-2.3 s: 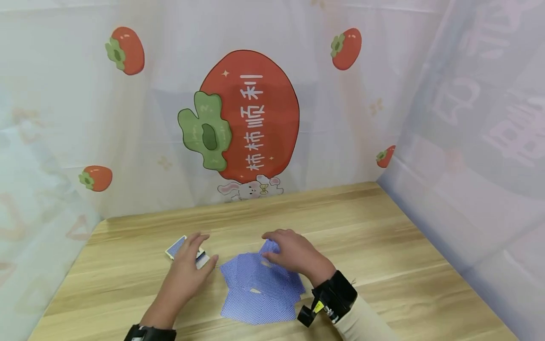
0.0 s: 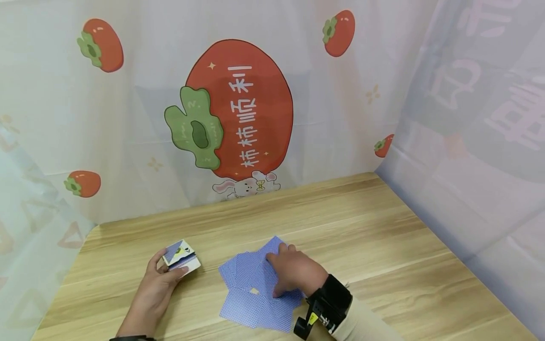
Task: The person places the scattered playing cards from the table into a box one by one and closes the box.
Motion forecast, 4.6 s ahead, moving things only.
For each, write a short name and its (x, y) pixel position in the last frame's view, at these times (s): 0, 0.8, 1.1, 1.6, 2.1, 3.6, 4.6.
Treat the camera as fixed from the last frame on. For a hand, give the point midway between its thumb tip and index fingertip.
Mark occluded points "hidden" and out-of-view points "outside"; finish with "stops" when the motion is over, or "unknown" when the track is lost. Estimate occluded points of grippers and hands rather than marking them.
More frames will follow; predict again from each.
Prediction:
blue and white playing card box: (180, 255) (184, 256) (183, 255) (184, 251) (183, 249) (197, 246) (205, 247)
blue-backed playing card: hidden (253, 269) (253, 269) (249, 271) (254, 280) (236, 274) (233, 275)
left hand: (168, 260) (183, 260) (180, 258) (180, 257) (180, 254) (196, 254) (204, 254)
right hand: (265, 279) (259, 273) (257, 273) (256, 277) (251, 284) (230, 271) (227, 272)

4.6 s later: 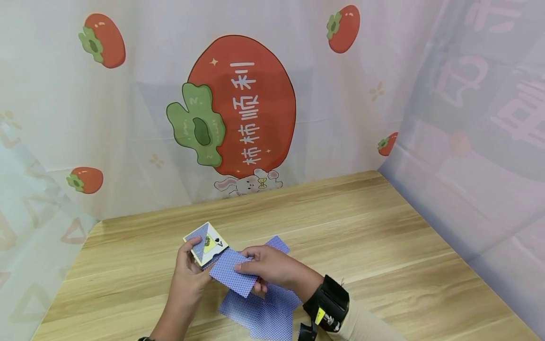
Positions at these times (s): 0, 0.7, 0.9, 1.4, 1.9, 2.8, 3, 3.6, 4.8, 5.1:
blue and white playing card box: (206, 244) (209, 245) (209, 245) (212, 245) (219, 248) (210, 245) (210, 245) (205, 245) stops
blue-backed playing card: (234, 273) (231, 270) (229, 271) (224, 261) (224, 258) hidden hidden hidden hidden hidden
left hand: (205, 252) (208, 253) (208, 254) (212, 256) (218, 258) (210, 254) (209, 255) (205, 253) stops
right hand: (229, 270) (229, 265) (227, 264) (232, 259) (234, 255) (246, 248) (251, 246) (261, 256) (262, 298) (271, 308)

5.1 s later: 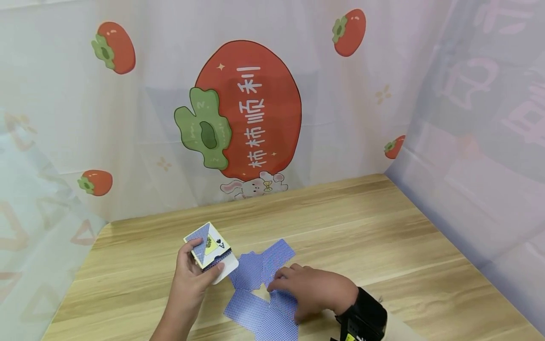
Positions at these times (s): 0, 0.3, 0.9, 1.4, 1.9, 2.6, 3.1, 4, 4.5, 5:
blue-backed playing card: (285, 296) (286, 299) (285, 301) (285, 302) (285, 302) (285, 302) (286, 305) (286, 302) (271, 288) (263, 283)
right hand: (276, 312) (283, 314) (276, 312) (277, 312) (276, 315) (274, 314) (272, 312) (263, 300) (262, 286) (260, 276)

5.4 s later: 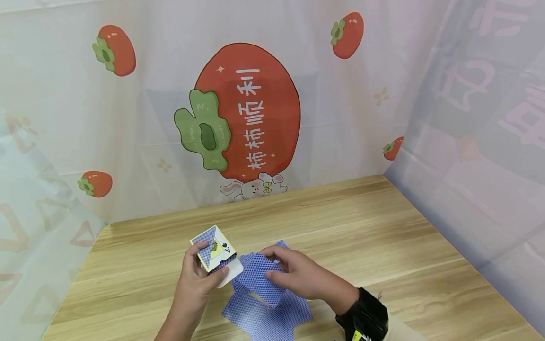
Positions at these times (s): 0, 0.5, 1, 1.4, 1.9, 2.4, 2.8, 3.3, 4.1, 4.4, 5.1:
blue and white playing card box: (214, 249) (214, 250) (215, 249) (215, 248) (216, 247) (217, 248) (219, 249) (221, 248) (229, 252) (229, 252) (217, 248)
blue-backed playing card: (261, 279) (256, 281) (247, 277) (247, 273) (241, 273) (241, 273) (237, 270) (235, 270) (235, 265) hidden hidden
left hand: (212, 257) (214, 257) (216, 256) (217, 256) (216, 256) (219, 258) (220, 259) (221, 261) (228, 262) (227, 262) (216, 257)
right hand: (256, 268) (250, 267) (239, 263) (239, 262) (238, 259) (239, 258) (233, 268) (237, 265) (241, 257) (241, 256) (265, 248)

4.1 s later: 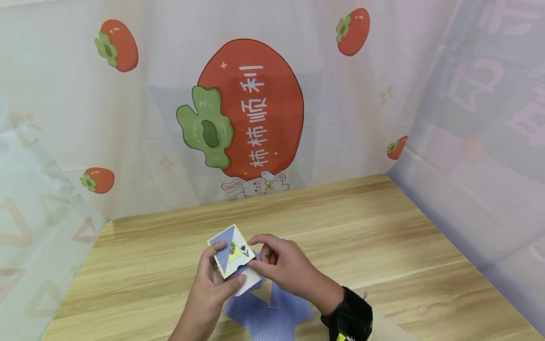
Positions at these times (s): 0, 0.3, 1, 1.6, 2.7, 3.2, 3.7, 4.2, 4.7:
blue and white playing card box: (232, 251) (231, 251) (219, 247) (212, 245) (215, 247) stops
blue-backed playing card: hidden hidden (275, 257) (275, 257) (263, 292) (263, 303) stops
spread of blue-backed playing cards: (267, 303) (267, 303) (267, 303) (267, 303) (252, 312) stops
left hand: (230, 261) (229, 261) (218, 257) stops
right hand: (243, 257) (244, 256) (267, 247) (283, 248) (252, 300) (254, 307) stops

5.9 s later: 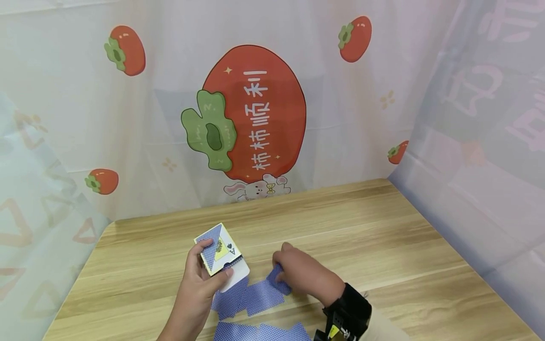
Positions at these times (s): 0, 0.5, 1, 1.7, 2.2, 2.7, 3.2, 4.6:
blue and white playing card box: (218, 249) (216, 247) (211, 247) (212, 246) (215, 247) (212, 245) (217, 246) (206, 243)
blue-backed playing card: (280, 278) (276, 257) (270, 251) (252, 276) (248, 277) (247, 272) (245, 272) (235, 266)
right hand: (270, 277) (269, 252) (265, 240) (247, 262) stops

